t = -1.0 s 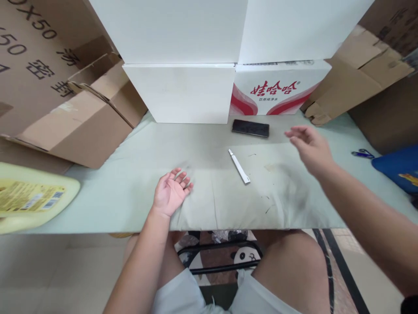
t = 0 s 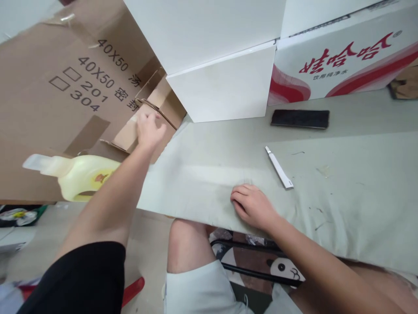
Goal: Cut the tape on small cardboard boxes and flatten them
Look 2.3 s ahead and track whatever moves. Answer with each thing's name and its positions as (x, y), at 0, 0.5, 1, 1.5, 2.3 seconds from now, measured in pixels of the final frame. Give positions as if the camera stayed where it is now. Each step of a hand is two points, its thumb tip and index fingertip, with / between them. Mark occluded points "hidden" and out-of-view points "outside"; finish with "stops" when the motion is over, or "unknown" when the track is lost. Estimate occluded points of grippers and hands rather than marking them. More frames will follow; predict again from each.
small taped cardboard box: (136, 135) (152, 134) (172, 145) (198, 160) (228, 128)
left hand: (165, 126)/(164, 119) (164, 114)/(155, 106) unknown
right hand: (234, 200)/(231, 204) (233, 200)/(231, 203) (233, 200)/(231, 203) (236, 199)/(231, 199) (250, 184)/(250, 178)

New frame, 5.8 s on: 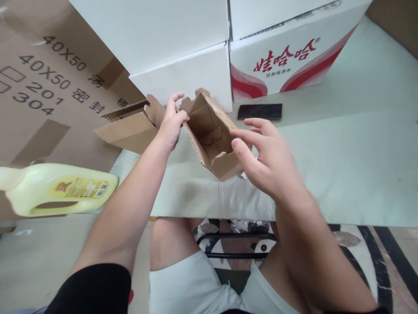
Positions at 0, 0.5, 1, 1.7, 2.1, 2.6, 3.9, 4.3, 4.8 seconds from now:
small taped cardboard box: (212, 137) (214, 139) (229, 133) (227, 139) (225, 140) (217, 144) (222, 151) (223, 154) (225, 153)
white utility knife: (244, 174) (244, 174) (244, 174) (244, 174) (244, 174) (244, 174) (244, 174) (244, 174) (254, 165)
right hand: (230, 144)/(226, 138) (238, 138)/(228, 149) (251, 139)/(247, 114) (252, 151)/(235, 140) (252, 152)/(240, 128) (245, 139)/(246, 138) (239, 164)/(224, 154) (242, 152)/(233, 147) (256, 169)/(254, 158)

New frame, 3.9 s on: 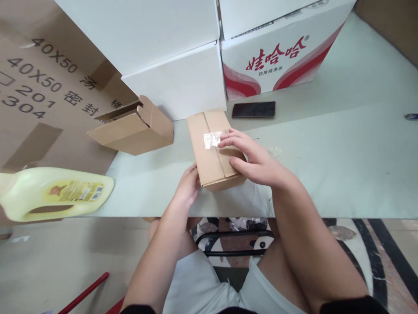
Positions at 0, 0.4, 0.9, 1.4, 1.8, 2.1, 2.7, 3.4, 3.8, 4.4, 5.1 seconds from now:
small taped cardboard box: (216, 150) (216, 153) (219, 152) (221, 153) (236, 156) (229, 158) (234, 155) stops
white utility knife: (245, 171) (245, 171) (249, 163) (257, 135) (335, 120) (259, 151) (264, 153) (250, 158) (246, 160) (247, 163) (249, 166)
left hand: (205, 162)/(204, 157) (203, 143)/(207, 133) (207, 146)/(214, 134) (211, 149)/(213, 134) (231, 152)/(213, 125) (223, 147)/(212, 125) (214, 113)/(218, 124) (220, 112)/(219, 128) stops
right hand: (232, 162)/(216, 153) (233, 150)/(225, 146) (251, 166)/(249, 156) (257, 135)/(255, 121) (293, 107)/(295, 113) (237, 143)/(233, 135) (239, 144)/(239, 142) (231, 148)/(234, 150) (229, 149)/(234, 152) (228, 152)/(236, 155) (231, 155)/(238, 157)

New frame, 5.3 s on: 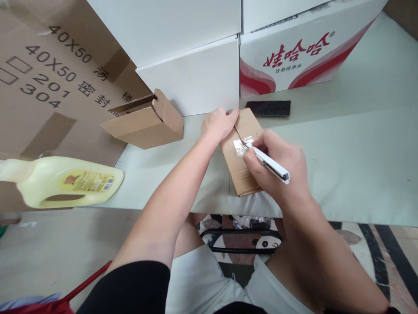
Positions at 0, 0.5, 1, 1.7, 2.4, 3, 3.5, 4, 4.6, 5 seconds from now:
white utility knife: (268, 162) (272, 165) (274, 168) (279, 172) (285, 176) (293, 178) (315, 155) (286, 148) (276, 143) hidden
left hand: (236, 108)/(231, 124) (236, 108)/(231, 125) (237, 108)/(232, 126) (237, 108)/(231, 125) (237, 109)/(232, 125) (236, 109)/(231, 125) (226, 104)/(231, 118) (227, 105)/(231, 121) (227, 106)/(230, 120) (239, 114)/(231, 125)
right hand: (248, 150)/(256, 154) (250, 153)/(259, 157) (252, 155)/(260, 158) (257, 160)/(263, 162) (262, 164)/(267, 168) (267, 167)/(271, 173) (294, 137)/(297, 124) (280, 155)/(284, 133) (264, 159)/(259, 134) (258, 169)/(253, 139)

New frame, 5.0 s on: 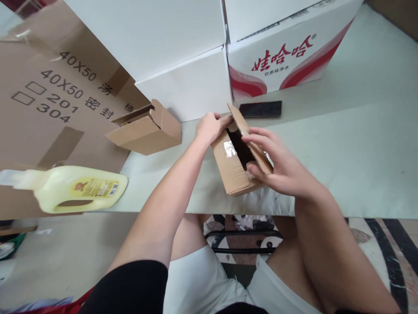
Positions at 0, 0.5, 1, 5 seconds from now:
small taped cardboard box: (240, 153) (243, 148) (227, 162) (215, 163)
left hand: (231, 117)/(223, 128) (218, 122)/(216, 129) (193, 185)/(190, 171) unknown
right hand: (245, 168)/(240, 141) (260, 137)/(263, 134) (252, 154)/(254, 132) (243, 168)/(240, 146)

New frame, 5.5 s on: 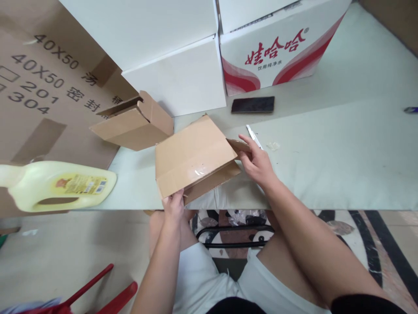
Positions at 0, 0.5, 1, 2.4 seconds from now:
small taped cardboard box: (198, 160) (205, 158) (217, 153) (195, 135)
left hand: (181, 185)/(174, 174) (185, 196)/(172, 173) (195, 182)/(194, 171) (157, 177)/(153, 174)
right hand: (240, 153)/(235, 137) (243, 158)/(233, 137) (253, 148)/(252, 135) (239, 153)/(235, 151)

